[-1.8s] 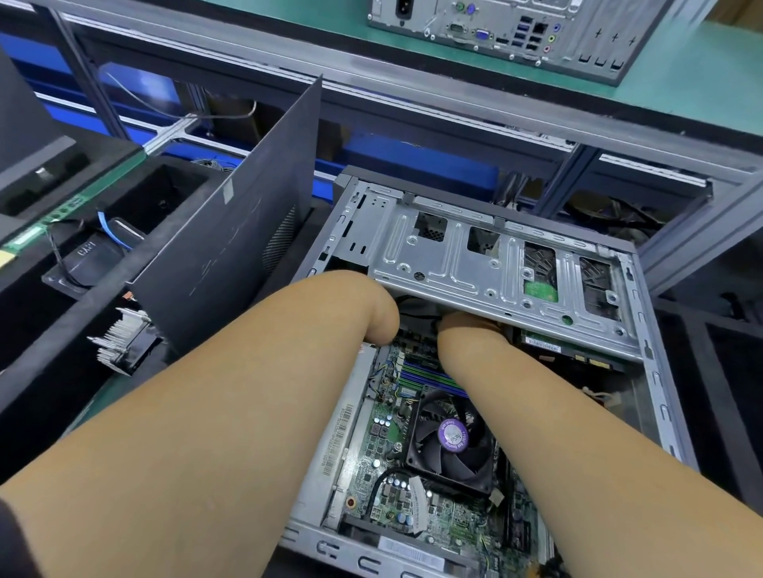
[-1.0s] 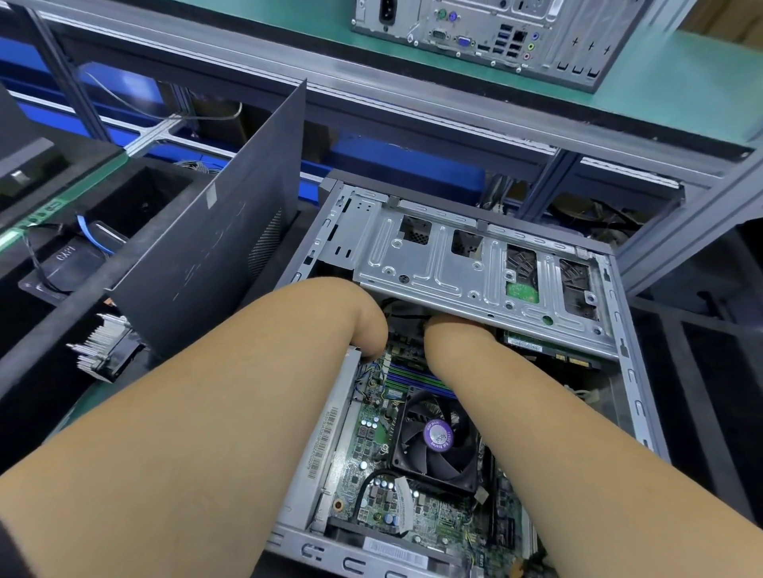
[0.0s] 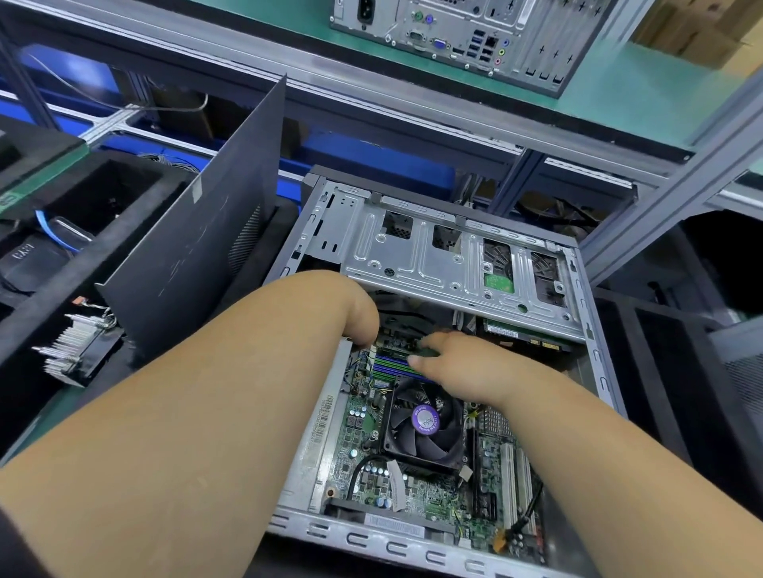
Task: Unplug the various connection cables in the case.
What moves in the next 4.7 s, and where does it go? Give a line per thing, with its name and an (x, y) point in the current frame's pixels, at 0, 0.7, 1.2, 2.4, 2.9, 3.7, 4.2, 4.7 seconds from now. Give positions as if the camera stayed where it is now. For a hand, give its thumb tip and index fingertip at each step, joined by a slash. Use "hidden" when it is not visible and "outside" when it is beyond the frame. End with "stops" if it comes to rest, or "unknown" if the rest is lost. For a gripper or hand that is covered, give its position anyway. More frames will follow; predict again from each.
left hand: (348, 337)/(340, 347) (346, 321)/(345, 333) (342, 319)/(339, 332) (334, 317)/(336, 332) (337, 318)/(336, 331) (334, 319)/(331, 338) stops
right hand: (406, 355)/(419, 339) (347, 386)/(356, 354) (351, 376)/(357, 346) (347, 378)/(362, 358) (348, 380)/(366, 360) (347, 378)/(359, 354) (349, 380)/(358, 356) (345, 379)/(353, 356)

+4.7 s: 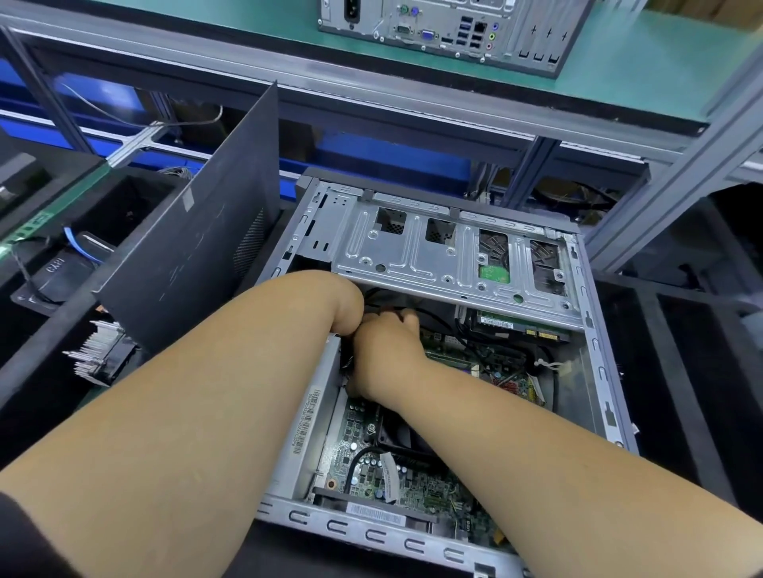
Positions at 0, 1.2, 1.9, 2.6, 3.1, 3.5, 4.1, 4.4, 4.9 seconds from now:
black fan cable with white label: (374, 453) (374, 453) (362, 462) (348, 455) (346, 459) hidden hidden hidden (347, 445)
multicolored power cable bundle: hidden (359, 347) (351, 360) (346, 358) (348, 359) (347, 358) (346, 359) (345, 359) (339, 352)
left hand: (333, 316)/(331, 332) (342, 330)/(344, 338) (358, 343)/(354, 340) (351, 335)/(354, 348) stops
right hand: (346, 375)/(353, 352) (372, 343)/(378, 343) (399, 474)/(382, 482) (396, 459)/(381, 470) (391, 464)/(378, 474) (375, 468)/(370, 477) (371, 464)/(364, 480) (369, 467)/(364, 476) (353, 429)/(341, 427)

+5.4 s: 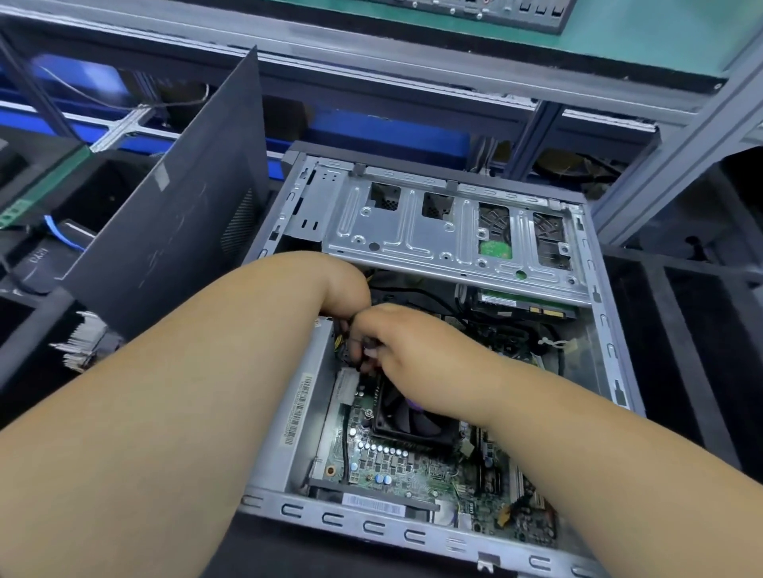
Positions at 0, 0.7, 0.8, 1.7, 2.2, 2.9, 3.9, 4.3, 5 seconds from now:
black fan cable with white label: (348, 389) (374, 404) stops
left hand: (352, 323)/(350, 329) (359, 322)/(363, 339) (367, 330)/(368, 344) (358, 326)/(356, 339) (375, 349)/(355, 343) (356, 322)/(335, 316) (389, 313)/(367, 308) (388, 311)/(391, 321) (377, 327)/(370, 331)
right hand: (380, 348)/(356, 358) (395, 364)/(397, 374) (398, 361)/(403, 370) (438, 358)/(443, 366) (414, 344)/(405, 345) (383, 343)/(389, 343) (508, 362)/(469, 348) (520, 383)/(518, 397) (526, 391)/(522, 398)

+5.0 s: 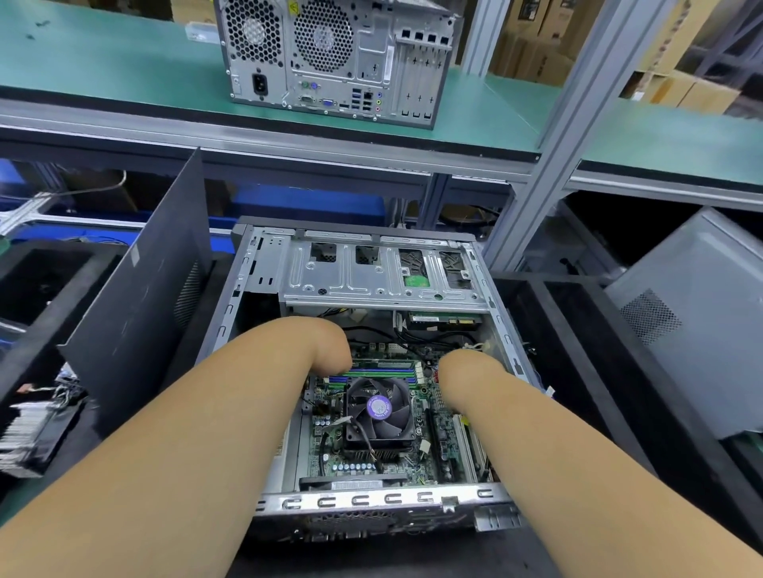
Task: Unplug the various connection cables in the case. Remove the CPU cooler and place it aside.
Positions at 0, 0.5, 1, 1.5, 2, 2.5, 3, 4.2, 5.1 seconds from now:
CPU cooler with black fan and finned heatsink: (379, 414) (379, 414) (386, 415) (386, 401) (389, 371) (429, 289) (435, 278) (617, 309) (652, 376)
left hand: (334, 358)/(328, 362) (355, 350)/(368, 352) (364, 382)/(358, 378) (363, 358)/(356, 365) (384, 305)/(378, 345) (313, 225)/(376, 272) (384, 277)/(383, 305) (622, 356)/(623, 276) (571, 400)/(545, 396)
right hand: (461, 390)/(459, 394) (417, 361)/(406, 369) (396, 422)/(392, 361) (396, 428)/(388, 369) (388, 370)/(384, 350) (449, 285)/(417, 274) (462, 263)/(420, 263) (632, 296)/(623, 275) (650, 380)/(683, 360)

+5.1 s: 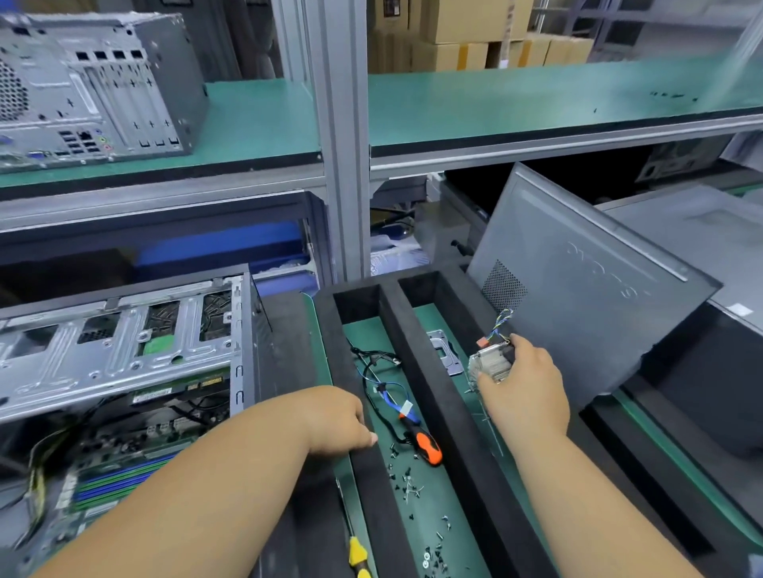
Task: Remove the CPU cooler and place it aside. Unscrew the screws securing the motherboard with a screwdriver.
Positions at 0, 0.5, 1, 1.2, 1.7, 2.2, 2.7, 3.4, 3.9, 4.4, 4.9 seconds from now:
CPU cooler with black fan and finned heatsink: (494, 362) (473, 388) (492, 392) (487, 401) stops
yellow and black screwdriver: (356, 551) (356, 551) (356, 551) (356, 551) (356, 551) (356, 551) (356, 551) (338, 458) (144, 465) (154, 474) (174, 448)
left hand: (374, 433)/(359, 432) (373, 438)/(347, 452) (377, 432)/(355, 443) (378, 433)/(357, 443) (274, 438)/(287, 433) outside/(9, 568) (5, 557)/(10, 569) (2, 557)/(4, 576) outside/(11, 570) outside/(18, 565) outside/(19, 563)
right hand: (482, 371)/(514, 338) (453, 398)/(491, 362) (434, 421)/(440, 383) (390, 439)/(393, 412) (329, 468)/(325, 448) (174, 487)/(171, 476) (351, 535)/(367, 510) (339, 469)/(355, 461) (120, 465)/(123, 455) (139, 466)/(147, 454) (153, 443)/(158, 426)

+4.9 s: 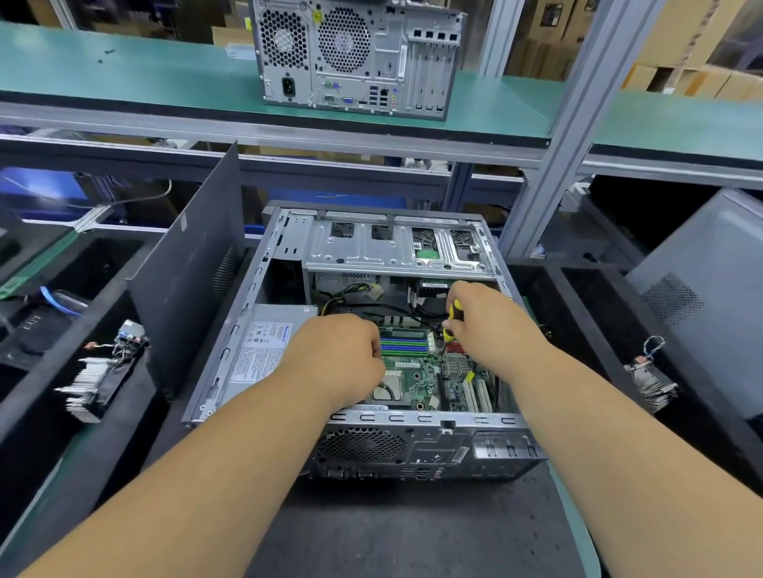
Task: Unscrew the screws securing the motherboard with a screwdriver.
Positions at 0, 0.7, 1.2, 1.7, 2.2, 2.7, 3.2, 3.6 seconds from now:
right hand: (445, 315)/(450, 305) (448, 311)/(456, 307) (447, 313)/(457, 307) (442, 303)/(458, 305) (443, 304)/(459, 306) (444, 303)/(459, 305) (438, 299)/(453, 300) (439, 290)/(453, 304)

